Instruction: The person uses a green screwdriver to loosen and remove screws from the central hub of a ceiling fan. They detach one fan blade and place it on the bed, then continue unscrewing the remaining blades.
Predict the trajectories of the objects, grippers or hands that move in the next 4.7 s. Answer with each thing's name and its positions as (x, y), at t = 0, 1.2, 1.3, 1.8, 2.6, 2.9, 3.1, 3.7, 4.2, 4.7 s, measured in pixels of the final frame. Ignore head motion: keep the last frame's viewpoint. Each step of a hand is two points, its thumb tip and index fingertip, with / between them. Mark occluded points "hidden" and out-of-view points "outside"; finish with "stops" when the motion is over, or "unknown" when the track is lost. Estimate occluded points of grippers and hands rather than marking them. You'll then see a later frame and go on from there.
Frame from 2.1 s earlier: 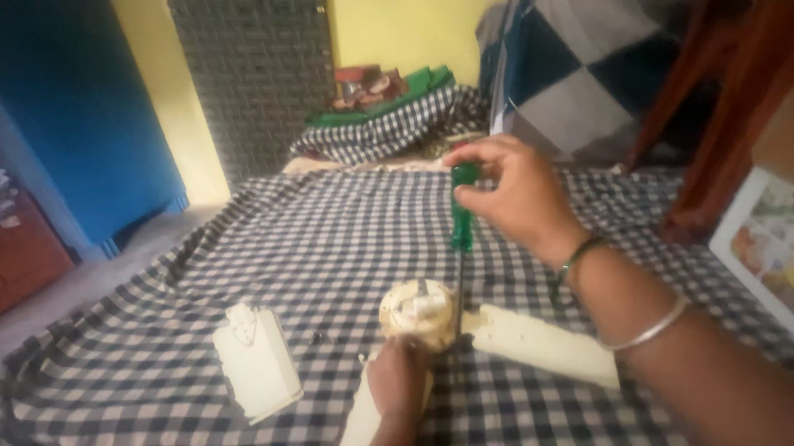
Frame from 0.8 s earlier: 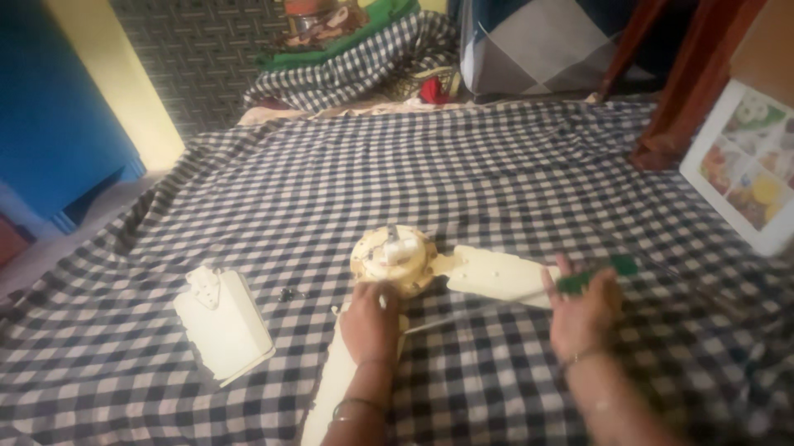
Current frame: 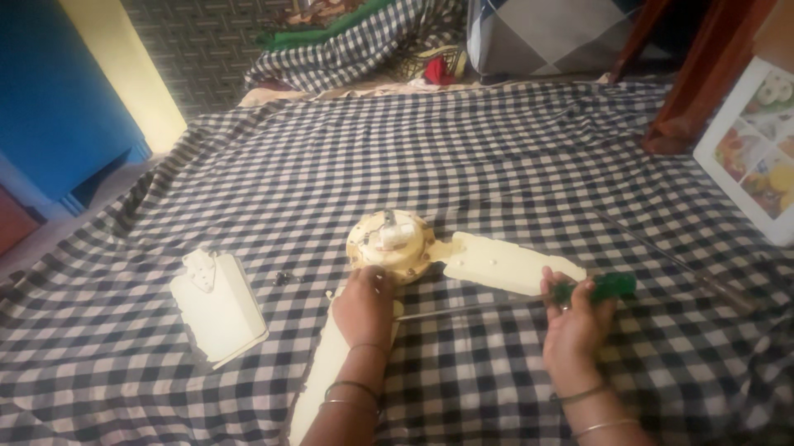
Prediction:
green-handled screwdriver: (527, 301) (522, 295) (519, 295) (524, 298) (517, 301) (524, 293) (522, 204) (446, 147) (444, 148) (437, 149)
left hand: (389, 275)/(381, 280) (272, 297)/(268, 291) (268, 297)/(266, 291) (261, 298)/(258, 298) (314, 278)/(312, 276) (360, 291)/(354, 290) (379, 293)/(374, 294) (388, 289)/(384, 276) stops
right hand: (588, 280)/(591, 273) (583, 285)/(567, 274) (583, 285)/(569, 275) (592, 286)/(574, 278) (585, 289)/(572, 283) (588, 273)/(571, 262) (570, 177)/(576, 173) (453, 86)/(468, 64) (455, 93)/(473, 76) (449, 93)/(455, 69)

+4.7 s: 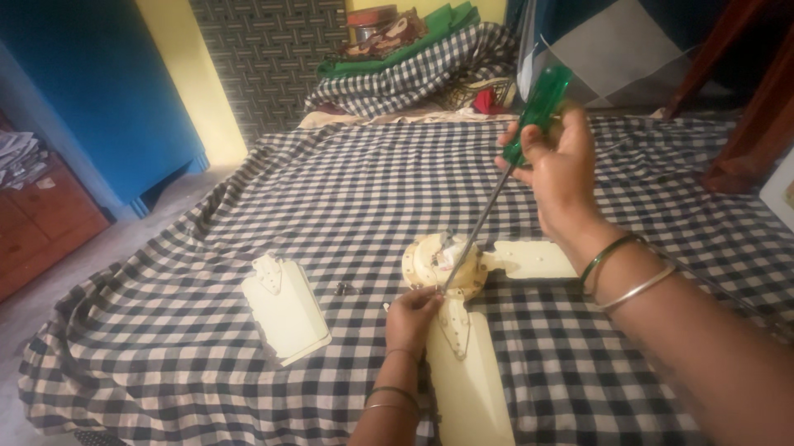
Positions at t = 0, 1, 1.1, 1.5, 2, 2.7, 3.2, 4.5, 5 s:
green-handled screwdriver: (507, 173) (496, 171) (494, 172) (481, 174) (477, 174) (466, 172) (468, 172) (470, 172) (456, 176)
right hand: (525, 123)/(532, 102) (510, 121)/(517, 101) (507, 119)/(511, 103) (489, 127)/(491, 109) (488, 127)/(483, 103) (474, 129)/(463, 114) (470, 124)/(475, 103) (470, 121)/(479, 107) (447, 129)/(457, 94)

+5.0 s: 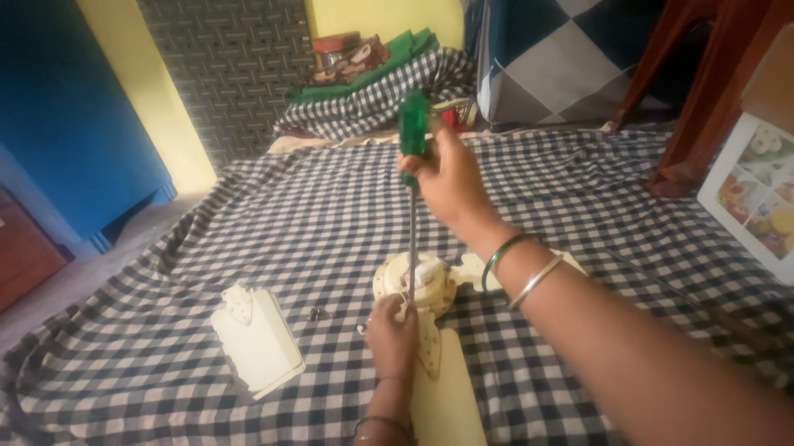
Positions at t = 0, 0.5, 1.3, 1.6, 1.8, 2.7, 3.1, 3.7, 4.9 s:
left hand: (411, 304)/(403, 297) (411, 291)/(410, 286) (388, 274)/(366, 253) (401, 220)/(409, 212) (401, 220)/(407, 213) (414, 223)/(418, 217) (414, 223)/(420, 211) (411, 232)/(415, 218) (416, 243)/(408, 233)
right hand: (401, 152)/(408, 119) (428, 150)/(418, 135) (387, 158)/(406, 140) (380, 158)/(390, 143) (379, 156)/(390, 138) (386, 175)/(408, 150) (397, 172)/(395, 141) (406, 183)/(403, 170) (397, 211)/(415, 194)

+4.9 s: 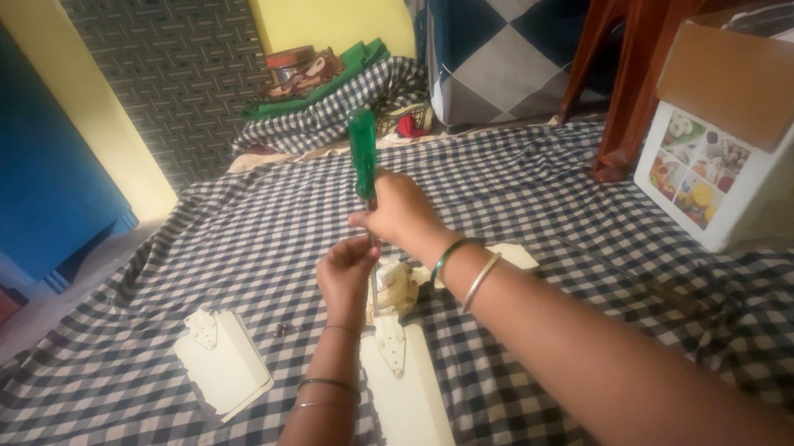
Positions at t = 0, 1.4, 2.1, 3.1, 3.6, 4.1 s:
green-handled screwdriver: (368, 211) (355, 218) (359, 217) (352, 214) (364, 199) (417, 206)
left hand: (377, 249)/(369, 240) (373, 267)/(367, 257) (368, 275)/(364, 262) (385, 311)/(371, 307) (381, 310)/(373, 305) (380, 309)/(373, 312)
right hand: (354, 220)/(370, 202) (342, 231)/(349, 210) (347, 239)/(355, 209) (355, 229)/(364, 228) (357, 214)/(360, 215) (410, 218)/(418, 218)

